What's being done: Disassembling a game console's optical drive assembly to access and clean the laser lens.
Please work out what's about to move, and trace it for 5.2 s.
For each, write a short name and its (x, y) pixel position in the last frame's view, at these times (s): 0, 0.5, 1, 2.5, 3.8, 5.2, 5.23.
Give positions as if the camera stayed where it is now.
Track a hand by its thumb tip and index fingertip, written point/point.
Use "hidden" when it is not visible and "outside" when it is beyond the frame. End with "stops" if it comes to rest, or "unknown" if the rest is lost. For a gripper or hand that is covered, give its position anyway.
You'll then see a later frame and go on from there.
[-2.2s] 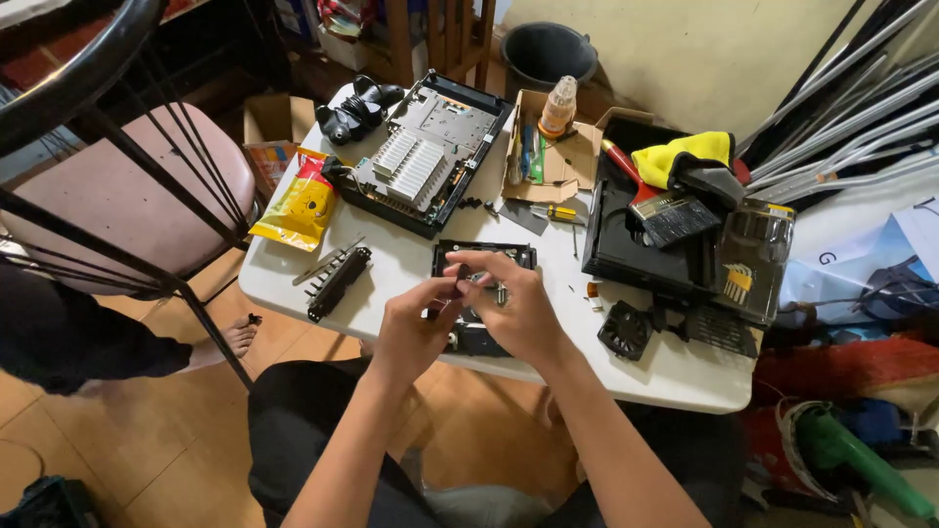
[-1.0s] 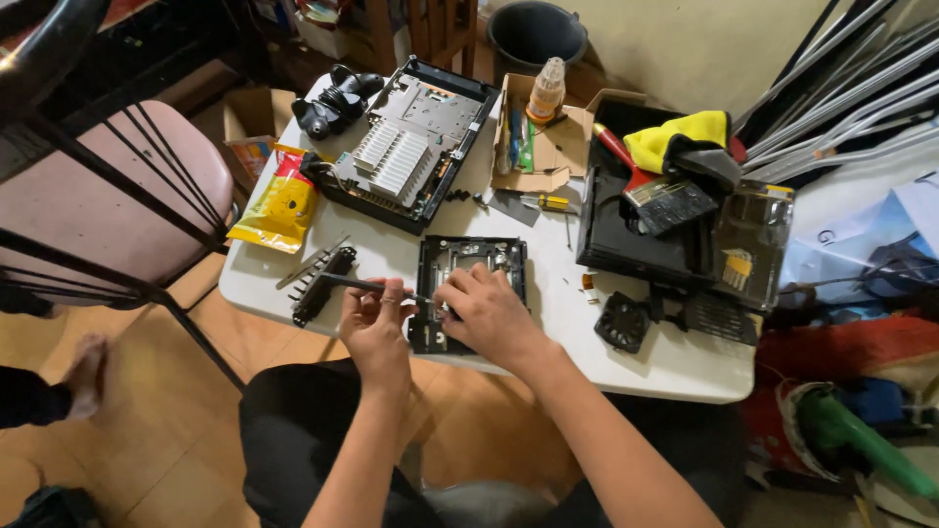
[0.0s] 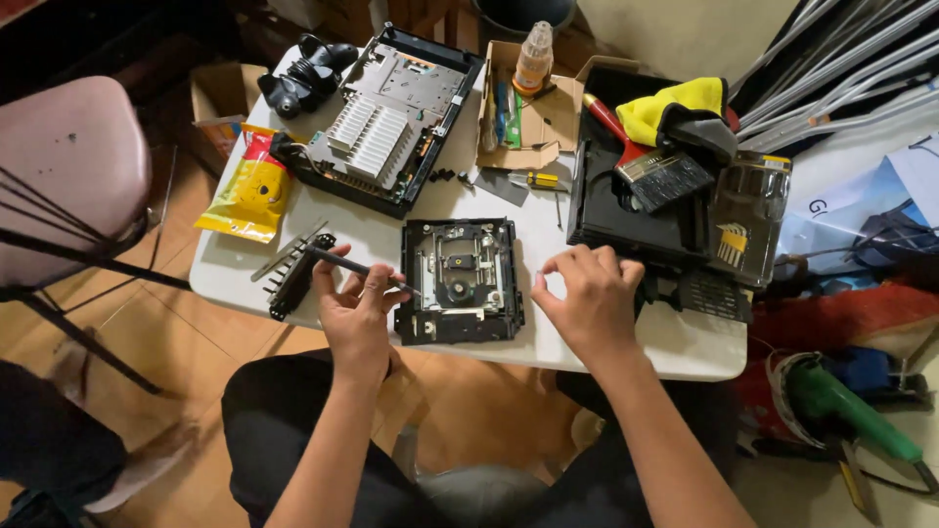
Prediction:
dark precision screwdriver: (352, 265) (469, 249) (473, 244) (502, 258) (491, 278) (498, 261) (499, 261)
left hand: (382, 267)/(347, 248) (493, 269)/(482, 236) (495, 259)/(485, 233) (497, 288)/(510, 285) (510, 296)/(494, 282) (503, 289)/(499, 280) (505, 290)/(498, 280)
right hand: (543, 280)/(550, 278) (531, 302)/(532, 281) (481, 319)/(504, 282) (481, 273)/(503, 233) (488, 273)/(485, 268) (504, 263)/(492, 249) (505, 265)/(492, 248)

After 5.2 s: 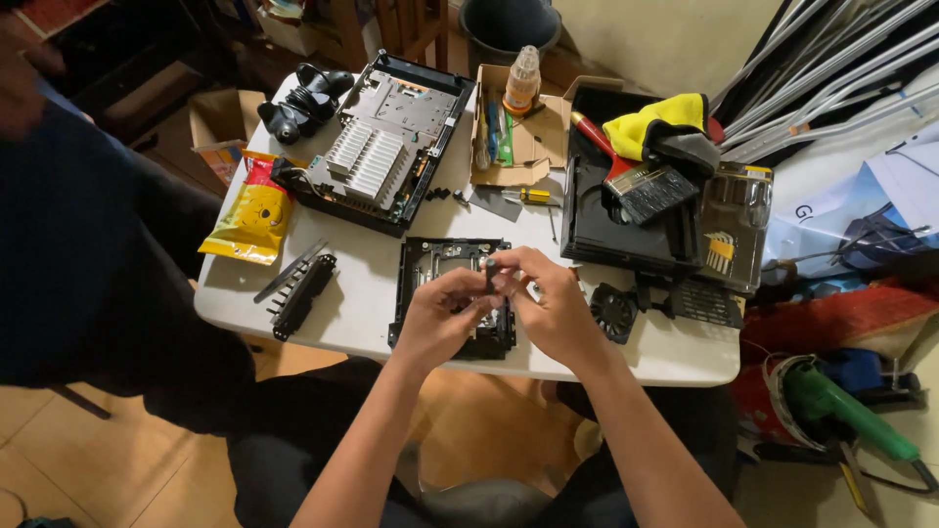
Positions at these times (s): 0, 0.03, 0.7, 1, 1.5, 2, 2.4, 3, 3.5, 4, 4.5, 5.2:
dark precision screwdriver: (491, 276) (493, 276) (482, 290) (484, 293) (469, 277) (438, 253) (458, 259) (453, 258) (449, 258) (464, 216) (473, 224) (483, 220)
left hand: (498, 303)/(493, 295) (500, 304)/(492, 295) (502, 309)/(479, 299) (508, 309)/(486, 303) (490, 293)/(494, 283) (468, 268)/(469, 259) (485, 279)/(483, 267) (477, 278)/(476, 270) (477, 276)/(473, 259) (484, 229)/(475, 225) (487, 234)/(487, 227) (484, 251)/(495, 205)
right hand: (497, 278)/(485, 265) (498, 279)/(484, 264) (513, 302)/(492, 277) (494, 317)/(504, 323) (492, 326)/(498, 314) (528, 313)/(532, 306) (509, 310)/(511, 301) (486, 325)/(499, 321) (485, 325)/(494, 322) (496, 294)/(497, 282) (498, 292)/(498, 281) (501, 228)/(495, 203)

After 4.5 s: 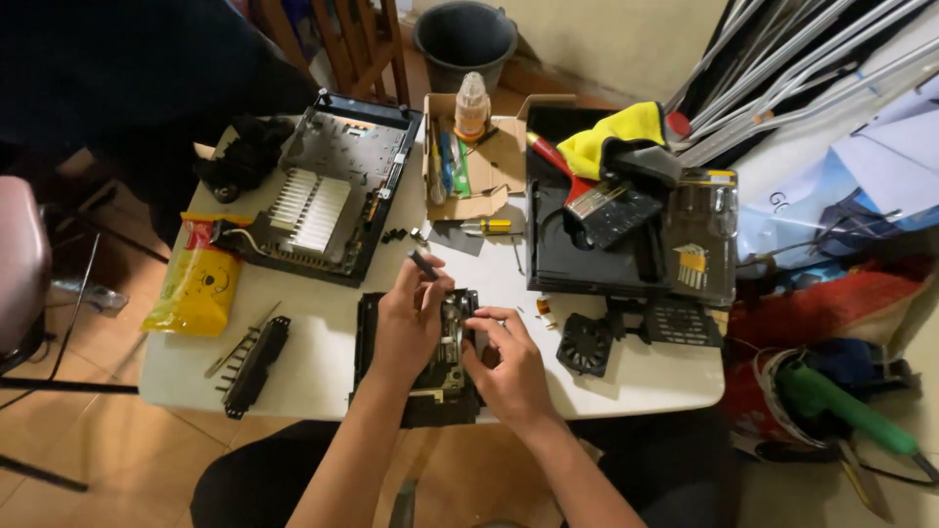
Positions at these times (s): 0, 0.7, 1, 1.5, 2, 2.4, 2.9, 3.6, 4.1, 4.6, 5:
dark precision screwdriver: (428, 271) (437, 270) (439, 271) (418, 264) (440, 274) (443, 274) (459, 278) (441, 285) (435, 290) (450, 278) (450, 273)
left hand: (444, 281)/(444, 273) (444, 298)/(449, 250) (451, 290)/(452, 257) (434, 281)/(427, 253) (443, 291)/(454, 263) (441, 299)/(450, 299) (459, 296)/(464, 294) (455, 290)/(449, 293) (455, 291)/(453, 285) (450, 289)/(457, 286) (457, 288)/(457, 284)
right hand: (463, 341)/(463, 326) (452, 282)/(445, 252) (479, 310)/(465, 291) (469, 315)/(466, 289) (472, 310)/(469, 288) (423, 277)/(431, 265) (441, 274)/(447, 263) (431, 276)/(429, 265) (423, 278)/(421, 265) (437, 270)/(424, 251) (442, 275)/(425, 239)

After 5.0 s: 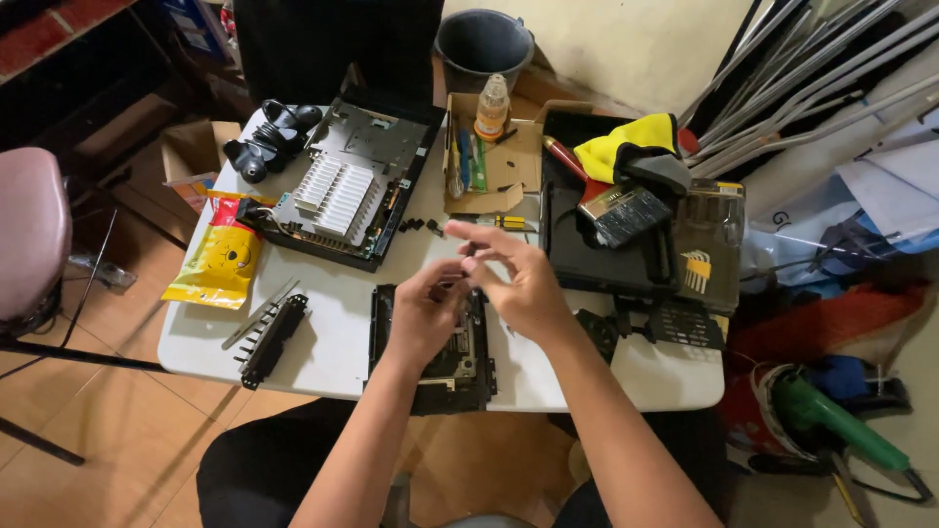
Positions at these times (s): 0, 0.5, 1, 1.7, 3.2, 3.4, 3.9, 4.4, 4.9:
dark precision screwdriver: (468, 260) (443, 255) (417, 256) (345, 252) (386, 257) (389, 252) (414, 263) (430, 284) (444, 288)
black plastic optical drive frame: (431, 349) (431, 349) (431, 349) (431, 349) (428, 353) (432, 355) (461, 361) (479, 365) (477, 367)
left hand: (473, 276)/(474, 272) (468, 269)/(454, 267) (436, 258)/(427, 254) (367, 252)/(356, 242) (399, 275)/(395, 261) (404, 273)/(395, 260) (427, 280)/(428, 271) (439, 296)/(446, 285) (454, 295)/(456, 291)
right hand: (461, 260)/(448, 224) (464, 291)/(472, 289) (472, 292)/(482, 295) (511, 310)/(509, 307) (421, 328)/(417, 314) (426, 332)/(425, 319) (449, 336)/(451, 325) (459, 341)/(461, 322) (452, 343)/(462, 325)

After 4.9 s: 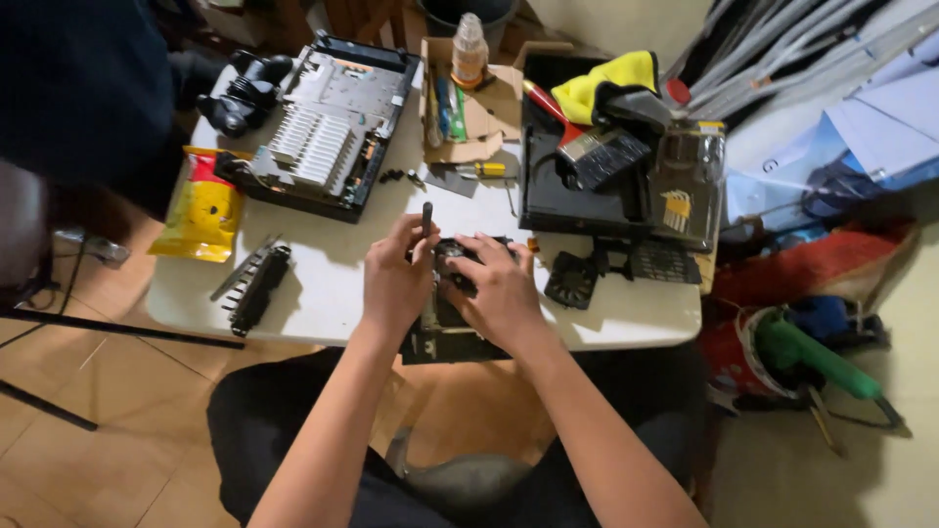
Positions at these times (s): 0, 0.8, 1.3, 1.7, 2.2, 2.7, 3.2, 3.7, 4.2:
dark precision screwdriver: (425, 227) (420, 212) (440, 222) (426, 207) (413, 214) (411, 227) (419, 230) (413, 230) (405, 220)
left hand: (435, 235)/(437, 230) (425, 239)/(427, 231) (442, 244)/(444, 235) (438, 218)/(435, 210) (423, 223)/(429, 212) (429, 227)/(426, 213) (437, 235)/(441, 223) (422, 238)/(420, 227) (431, 225)/(403, 234)
right hand: (436, 283)/(447, 267) (404, 209)/(404, 194) (422, 212)/(429, 200) (418, 206)/(407, 194) (405, 215)/(382, 187) (401, 216)/(403, 200) (421, 220)/(421, 200) (421, 230)/(402, 197) (421, 248)/(437, 247)

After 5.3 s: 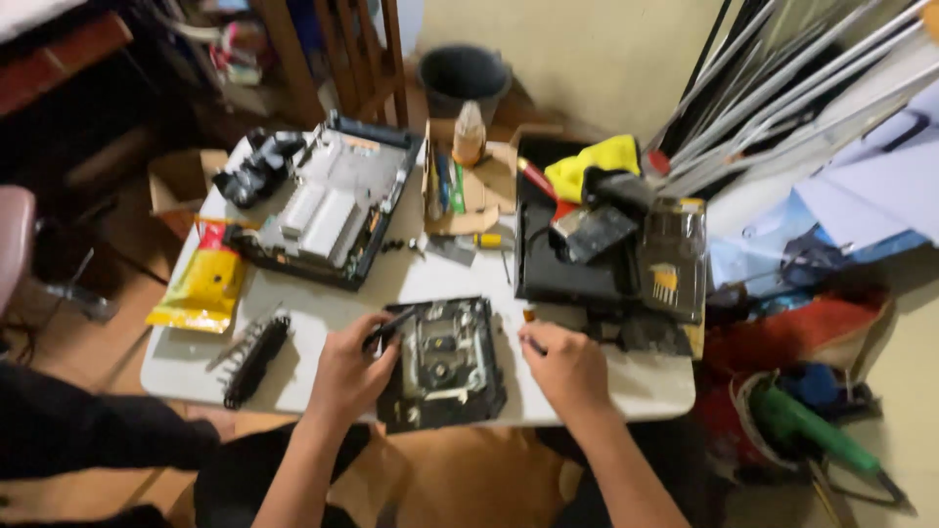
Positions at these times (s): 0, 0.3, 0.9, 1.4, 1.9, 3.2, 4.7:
dark precision screwdriver: (389, 326) (380, 327) (386, 329) (390, 327) (369, 313) (358, 311) (351, 354)
black plastic optical drive frame: (443, 364) (430, 366) (429, 366) (429, 366) (425, 348) (416, 343) (416, 287)
metal laser pickup mechanism: (445, 352) (445, 352) (427, 368) (431, 369) (407, 319) (391, 267) (470, 360)
left hand: (400, 345)/(399, 325) (391, 344)/(388, 328) (389, 344)/(390, 331) (392, 341)/(390, 324) (385, 323)/(379, 313) (374, 316)/(371, 314) (374, 350)/(362, 369)
right hand: (525, 345)/(521, 337) (460, 346)/(452, 334) (423, 372)/(422, 354) (425, 373)/(423, 359) (467, 350)/(464, 337) (456, 311)/(456, 288) (477, 396)/(474, 376)

